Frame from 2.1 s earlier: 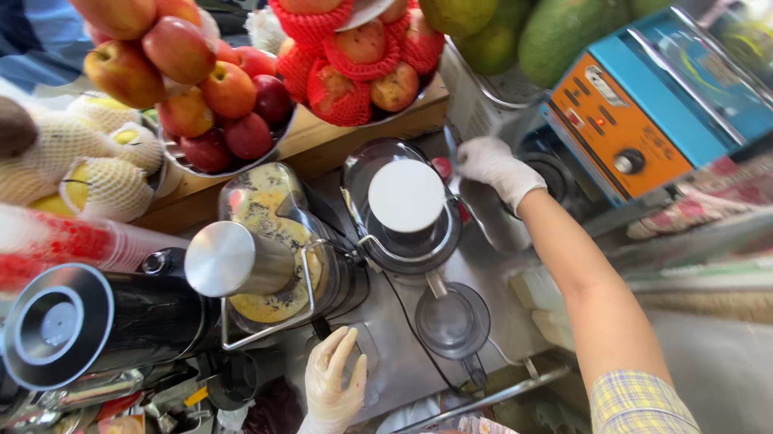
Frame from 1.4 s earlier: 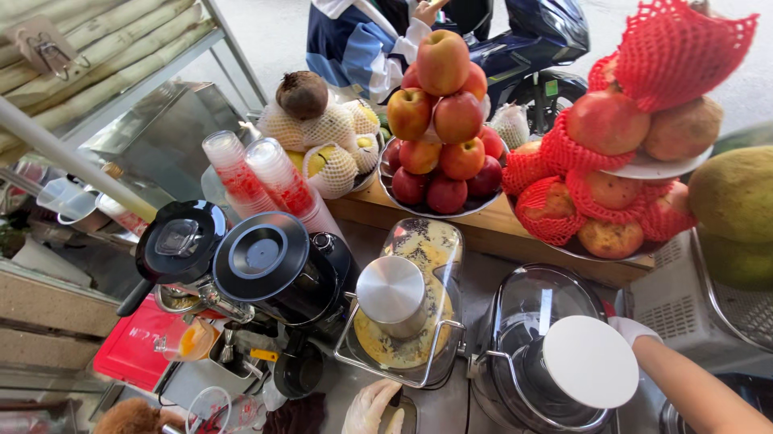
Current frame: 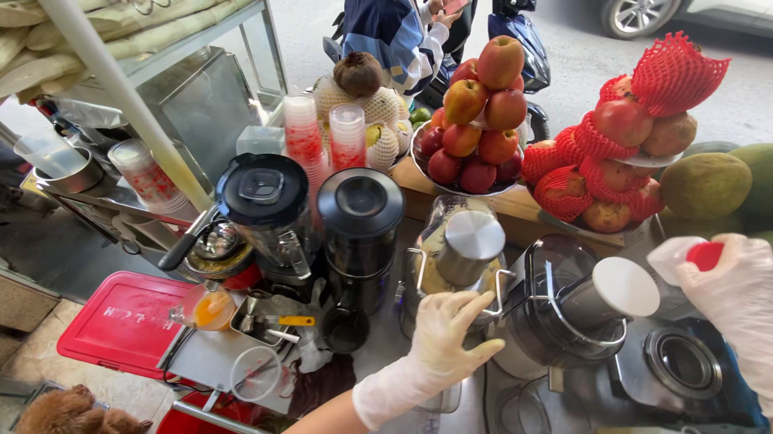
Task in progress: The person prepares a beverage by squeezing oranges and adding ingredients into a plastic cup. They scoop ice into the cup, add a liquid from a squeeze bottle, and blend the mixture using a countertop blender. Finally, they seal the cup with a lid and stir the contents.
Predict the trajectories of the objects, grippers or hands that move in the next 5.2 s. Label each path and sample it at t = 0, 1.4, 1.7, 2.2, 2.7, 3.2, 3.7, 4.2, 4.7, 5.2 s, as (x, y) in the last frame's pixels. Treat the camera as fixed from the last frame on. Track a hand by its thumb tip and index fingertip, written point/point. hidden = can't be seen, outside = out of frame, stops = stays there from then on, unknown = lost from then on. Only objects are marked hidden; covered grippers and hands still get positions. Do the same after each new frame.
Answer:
small clear jar with red flip lid: (684, 259) (278, 349) (266, 365) (258, 386) (242, 374) (228, 379) (217, 377) stops
small white plastic spoon: hidden hidden hidden hidden hidden hidden (210, 374) (208, 373) (228, 376) (244, 370)
left hand: (497, 345)/(487, 295) (286, 370)/(269, 328) (276, 383)/(272, 341) (250, 412)/(258, 362) (242, 397)/(237, 352) (226, 404)/(220, 360) (218, 400)/(206, 359) (208, 397)/(192, 359) (208, 399)/(193, 361) (211, 397)/(199, 360)
right hand: (679, 261)/(704, 263) (270, 352)/(289, 329) (269, 381)/(233, 350) (247, 348)/(265, 354) (248, 386)/(252, 369) (231, 396)/(243, 390) (218, 375)/(219, 369) (224, 375)/(220, 369) (242, 370)/(245, 369) (261, 366)/(265, 368)

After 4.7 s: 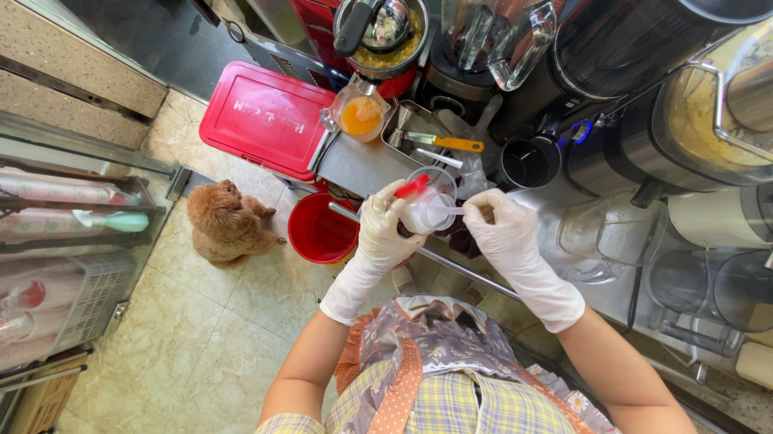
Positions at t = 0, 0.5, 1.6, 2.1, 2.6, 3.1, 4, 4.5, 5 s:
small clear jar with red flip lid: (423, 210) (415, 206) (402, 208) (420, 225) (470, 255) (482, 234) (537, 271) (591, 232) outside
small white plastic spoon: (452, 211) (456, 204) (461, 197) (434, 229) hidden hidden hidden hidden hidden
left hand: (419, 229)/(412, 193) (414, 226)/(405, 190) (402, 227)/(389, 191) (419, 248)/(415, 204) (450, 277)/(469, 233) (482, 259)/(479, 212) (509, 279)/(540, 245) (571, 258)/(569, 218) outside
right hand: (469, 206)/(471, 205) (480, 202)/(481, 204) (488, 193)/(490, 194) (440, 229)/(442, 221) (467, 227)/(466, 220) (501, 255)/(496, 213) (571, 289)/(540, 244) (603, 260)/(623, 201) outside

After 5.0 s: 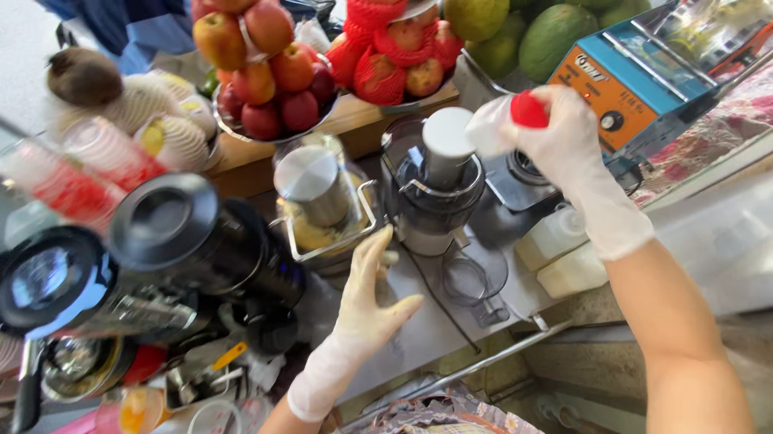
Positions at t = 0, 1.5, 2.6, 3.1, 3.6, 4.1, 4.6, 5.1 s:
small clear jar with red flip lid: (505, 123) (468, 127) hidden hidden hidden hidden hidden hidden
translucent squeeze bottle of syrup: (552, 236) (552, 236) (565, 237) (374, 387) outside outside outside outside
steel jigger: (184, 388) (184, 388) (184, 388) (184, 388) (184, 388) (206, 402) (158, 419) outside
left hand: (417, 304)/(389, 235) (537, 259)/(531, 216) (532, 282)/(528, 206) (379, 427)/(340, 385) outside outside outside outside
right hand: (500, 134)/(524, 108) (590, 178)/(601, 174) (558, 225)/(561, 216) (404, 342)/(397, 328) outside (205, 404)/(203, 384) (162, 430)/(148, 409) outside/(173, 431)

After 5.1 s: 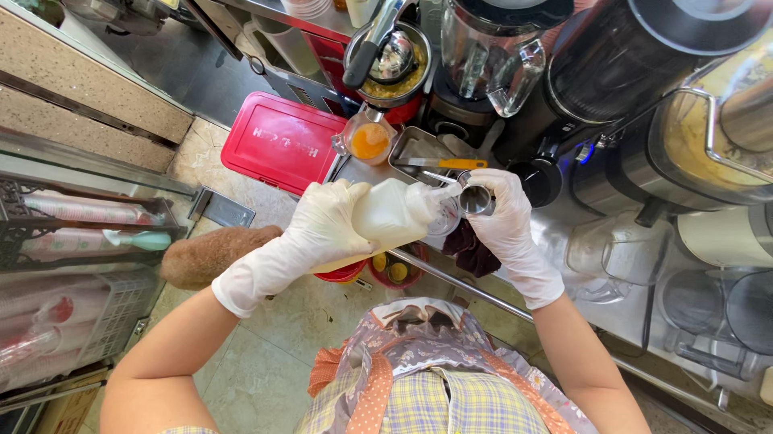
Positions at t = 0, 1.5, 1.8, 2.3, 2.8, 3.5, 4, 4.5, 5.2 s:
translucent squeeze bottle of syrup: (382, 219) (302, 301) (320, 292) (365, 269) (366, 250) (386, 247) (387, 247) (398, 250) (378, 264)
steel jigger: (475, 200) (382, 277) (379, 288) (441, 273) (453, 230) (469, 232) (470, 232) (474, 230) (445, 220)
left hand: (375, 247)/(361, 202) (304, 335)/(280, 293) (317, 321)/(301, 275) (366, 294)/(353, 244) (379, 268)/(366, 234) (388, 251)/(390, 229) (387, 254)/(391, 233) (396, 272)/(390, 229) (381, 282)/(365, 242)
right hand: (464, 196)/(474, 179) (374, 286)/(379, 269) (366, 297)/(363, 272) (432, 280)/(433, 258) (445, 240)/(453, 222) (461, 247)/(468, 223) (460, 245)/(469, 222) (462, 243)/(474, 222) (458, 215)/(452, 207)

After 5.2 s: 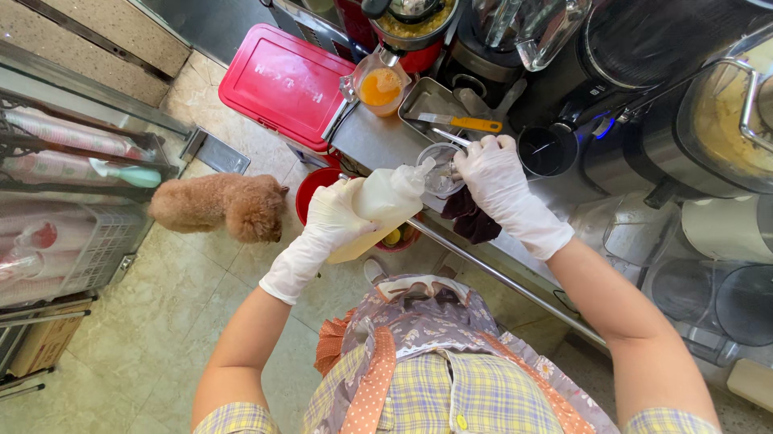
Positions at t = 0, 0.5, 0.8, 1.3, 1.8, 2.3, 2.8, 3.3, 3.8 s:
translucent squeeze bottle of syrup: (378, 207) (376, 206) (380, 196) (394, 191) (392, 191) (391, 202) (393, 210) (384, 208) (376, 220)
steel jigger: (454, 171) (452, 172) (468, 177) (473, 183) (472, 183) (477, 177) (468, 163) (454, 155) (478, 104)
left hand: (378, 227)/(367, 184) (378, 225)/(368, 180) (377, 221)/(371, 181) (390, 216)/(384, 181) (385, 214)/(382, 175) (388, 227)/(381, 180) (401, 232)/(383, 188) (387, 236)/(367, 194) (384, 242)/(357, 204)
right hand: (468, 168)/(464, 158) (458, 170)/(458, 158) (458, 184)/(463, 162) (460, 197)/(470, 169) (460, 199)/(470, 169) (459, 195)/(470, 167) (487, 160)/(469, 143) (465, 159)/(452, 145) (469, 126)/(476, 103)

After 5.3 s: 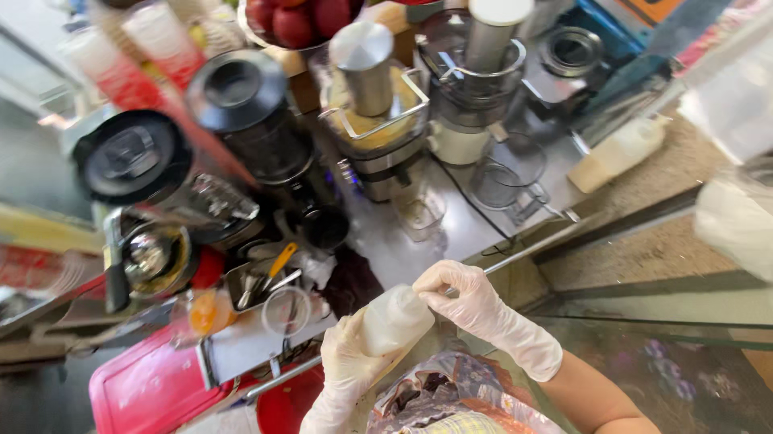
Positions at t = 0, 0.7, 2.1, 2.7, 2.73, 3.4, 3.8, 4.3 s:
translucent squeeze bottle of syrup: (393, 323) (680, 111) hidden hidden hidden hidden hidden hidden
clear measuring cup of orange juice: (205, 312) (205, 312) (205, 312) (227, 320) stops
red and steel citrus juicer with lever: (157, 258) (157, 258) (157, 258) (159, 264) (159, 265) (172, 271) stops
left hand: (404, 350)/(377, 310) (683, 138)/(652, 104) (191, 278)/(182, 275) (194, 288)/(187, 279) (195, 289)/(187, 279) (202, 298)/(193, 287) stops
right hand: (427, 294)/(423, 288) (610, 274)/(615, 257) (220, 372)/(235, 339) (234, 359)/(244, 353) (239, 358)/(249, 352) (252, 341)/(264, 331) (251, 338)/(268, 319) (250, 337)/(264, 322)

